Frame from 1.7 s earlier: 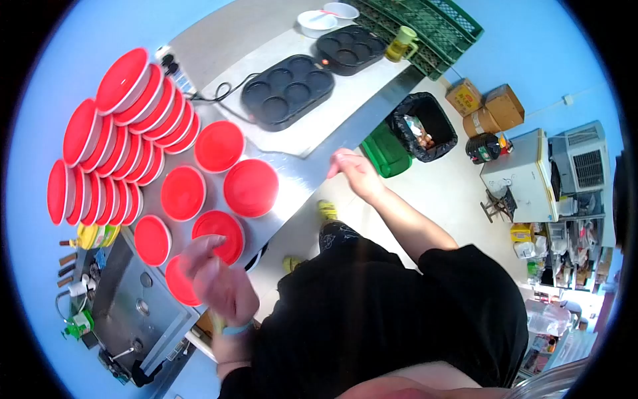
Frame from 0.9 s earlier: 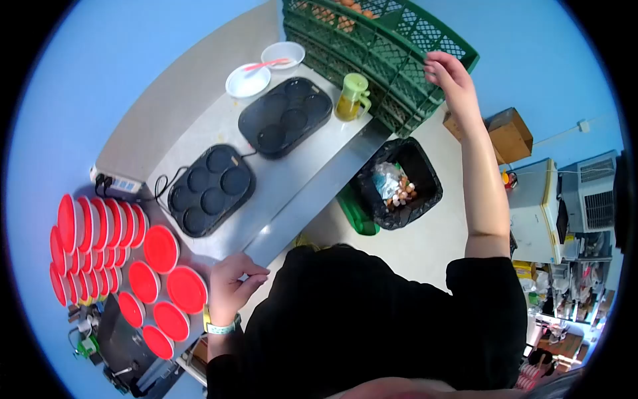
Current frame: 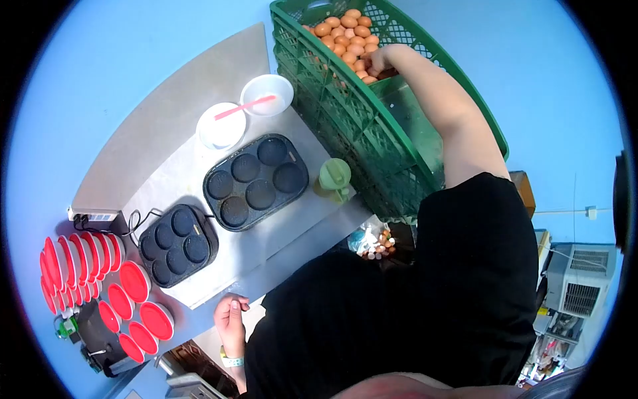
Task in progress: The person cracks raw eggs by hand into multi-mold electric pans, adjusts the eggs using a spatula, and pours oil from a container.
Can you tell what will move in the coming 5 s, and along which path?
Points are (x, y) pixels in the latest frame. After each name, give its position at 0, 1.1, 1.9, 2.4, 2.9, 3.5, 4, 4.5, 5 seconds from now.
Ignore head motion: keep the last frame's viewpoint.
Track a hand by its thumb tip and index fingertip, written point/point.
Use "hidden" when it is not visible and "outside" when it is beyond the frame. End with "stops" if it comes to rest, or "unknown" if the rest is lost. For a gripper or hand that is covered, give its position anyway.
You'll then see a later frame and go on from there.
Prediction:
brown egg: hidden (302, 304) (311, 245) (303, 234) (306, 232) (304, 234) (245, 214) (232, 176) (260, 141)
brown egg: hidden (277, 290) (226, 302) (222, 307) (220, 307) (232, 301) (232, 242) hidden hidden
left hand: (235, 300)/(245, 303) (261, 283)/(283, 265) (214, 291)/(228, 293) (211, 300)/(222, 297) (213, 297)/(221, 298) (229, 288)/(235, 286) (238, 225)/(237, 208) (231, 187)/(230, 177) (257, 150)/(256, 147)
right hand: (372, 76)/(367, 74) (283, 287)/(275, 277) (305, 246)/(308, 241) (299, 237)/(304, 226) (303, 236)/(307, 224) (312, 226)/(301, 224) (242, 220)/(241, 210) (229, 183)/(228, 178) (254, 150)/(256, 143)

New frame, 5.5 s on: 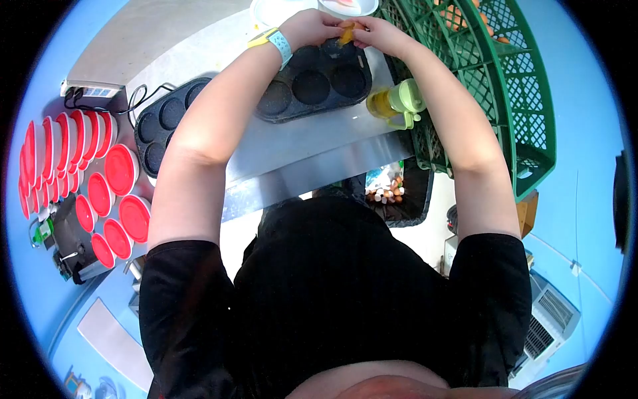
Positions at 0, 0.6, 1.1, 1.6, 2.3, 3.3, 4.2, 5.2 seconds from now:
brown egg: (349, 25) (359, 4) (429, 69) hidden hidden hidden hidden hidden
brown egg: hidden hidden (332, 67) (320, 177) (366, 149) (367, 97) (320, 32) outside
left hand: (344, 31)/(343, 29) (350, 9)/(345, 5) (365, 51)/(373, 33) (317, 151)/(323, 146) (238, 185)/(249, 179) (356, 103)/(362, 84) (312, 40)/(317, 29) (292, 2)/outside
right hand: (348, 35)/(339, 27) (358, 15)/outside (444, 73)/(427, 53) (381, 189)/(380, 176) (356, 151)/(370, 138) (360, 99)/(356, 88) (314, 36)/(310, 39) (302, 13)/outside

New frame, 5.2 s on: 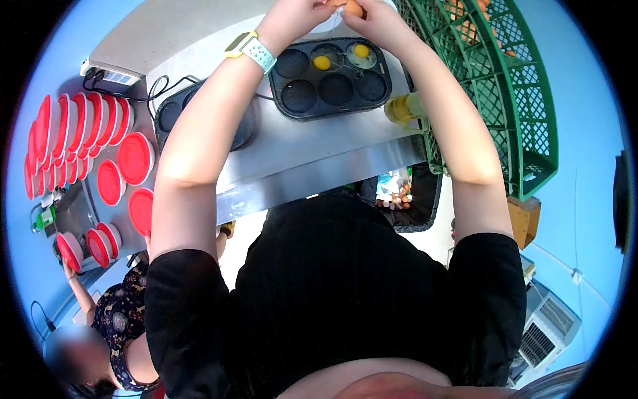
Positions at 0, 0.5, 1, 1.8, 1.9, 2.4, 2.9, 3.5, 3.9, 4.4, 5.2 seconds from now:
brown egg: (346, 6) (356, 23) (416, 203) hidden hidden hidden hidden hidden hidden hidden hidden
brown egg: hidden hidden hidden hidden hidden hidden (413, 110) (355, 159) (357, 151) (341, 146) (289, 68)
brown egg: hidden hidden hidden hidden hidden hidden (411, 154) (261, 199) (250, 201) hidden hidden
left hand: (336, 7)/outside (346, 18)/(347, 5) (298, 151)/(312, 146) (260, 154)/(268, 143) (263, 156)/(270, 143) (273, 153)/(281, 142) (377, 109)/(415, 119) (262, 181)/(267, 181) (251, 185)/(257, 185) (315, 162)/(316, 143) (284, 75)/(285, 67)
right hand: (341, 18)/(338, 1) (351, 26)/(345, 18) (407, 206)/(421, 196) (466, 42)/(463, 37) (465, 44)/(464, 39) (473, 25)/(477, 21) (408, 132)/(418, 89) (346, 159)/(359, 147) (349, 150)/(361, 142) (353, 135)/(338, 139) (283, 74)/(282, 70)

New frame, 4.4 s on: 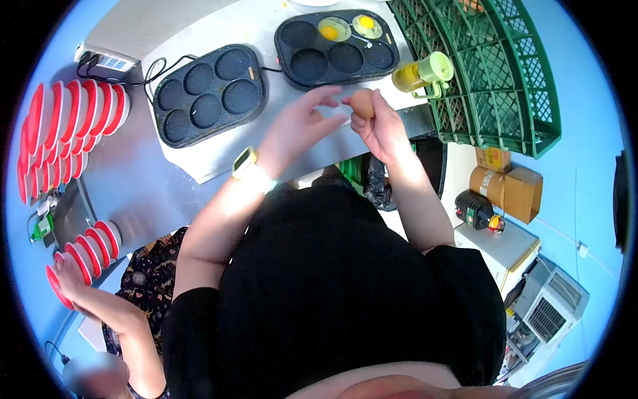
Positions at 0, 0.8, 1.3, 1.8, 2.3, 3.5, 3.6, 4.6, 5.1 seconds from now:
brown egg: (362, 103) (305, 27) (292, 10) (297, 7) outside (421, 173) hidden hidden hidden
brown egg: hidden hidden hidden hidden hidden (326, 128) (333, 127) (375, 117) (363, 82)
left hand: (339, 117)/(338, 99) (301, 33)/(300, 28) (294, 13)/(293, 13) (297, 12)/(292, 10) outside (315, 109)/(328, 112) (324, 111)/(337, 115) (274, 156)/(282, 148) (356, 92)/(358, 70)
right hand: (374, 92)/(358, 96) (301, 30)/(297, 30) (293, 16)/(293, 16) (297, 15)/(294, 11) outside (415, 170)/(431, 161) (406, 168)/(425, 157) (367, 119)/(378, 108) (375, 80)/(357, 79)

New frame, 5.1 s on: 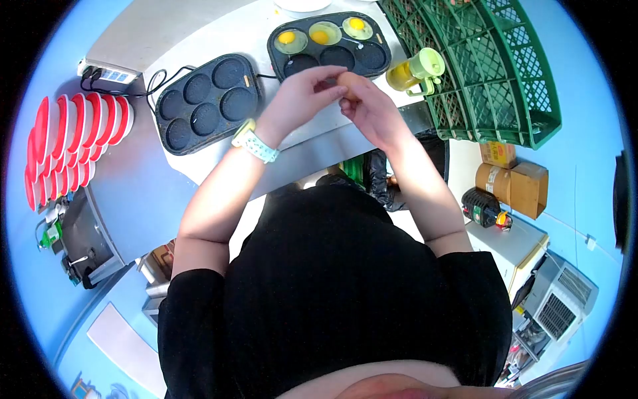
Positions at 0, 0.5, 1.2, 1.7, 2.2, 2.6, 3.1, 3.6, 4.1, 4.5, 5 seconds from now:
brown egg: (349, 83) (298, 49) (301, 45) (318, 32) (439, 154) hidden hidden hidden hidden hidden hidden
brown egg: hidden hidden hidden hidden hidden hidden hidden hidden (507, 9) (373, 134) (362, 118)
brown egg: hidden hidden hidden hidden hidden hidden hidden hidden (497, 15) (319, 151) (270, 174)
left hand: (342, 93)/(344, 71) (292, 58)/(290, 42) (294, 52)/(294, 39) (307, 43)/(311, 24) (380, 123)/(396, 115) (375, 118)/(388, 113) (340, 96)/(350, 87) (343, 93)/(353, 87) (369, 48)/(400, 58) (324, 126)/(340, 129) (272, 153)/(278, 156)
right hand: (359, 79)/(343, 80) (292, 55)/(293, 46) (306, 59)/(298, 41) (311, 45)/(308, 26) (437, 155)/(446, 146) (552, 79)/(540, 75) (453, 5)/(451, 2) (447, 4)/(445, 0) (502, 25)/(493, 6) (366, 135)/(367, 121) (355, 121)/(367, 108)

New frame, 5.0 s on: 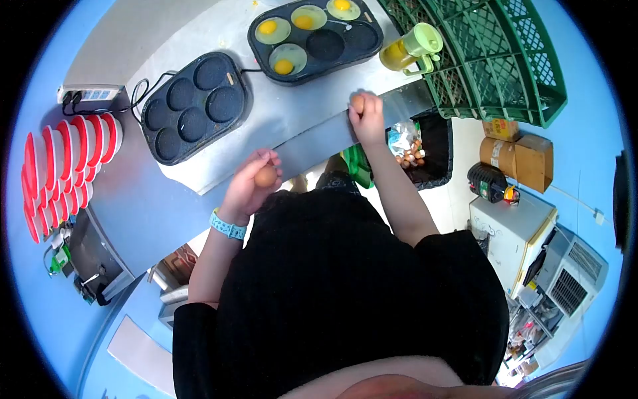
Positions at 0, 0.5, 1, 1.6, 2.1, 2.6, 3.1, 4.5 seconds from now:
brown egg: (358, 104) (362, 91) (351, 34) (332, 19) (332, 17) outside (451, 91) hidden
brown egg: (265, 176) hidden hidden hidden hidden hidden (322, 75) (380, 96)
left hand: (264, 154)/(271, 156) (345, 102)/(342, 75) (347, 44)/(343, 30) (328, 27)/(329, 17) (329, 23)/(326, 10) (341, 1)/outside (318, 46)/(333, 46) (304, 138)/(307, 129)
right hand: (351, 108)/(363, 92) (376, 82)/(355, 83) (348, 43)/(340, 33) (331, 28)/(323, 19) (337, 28)/(325, 13) (344, 1)/outside (444, 95)/(455, 78) (383, 94)/(381, 84)

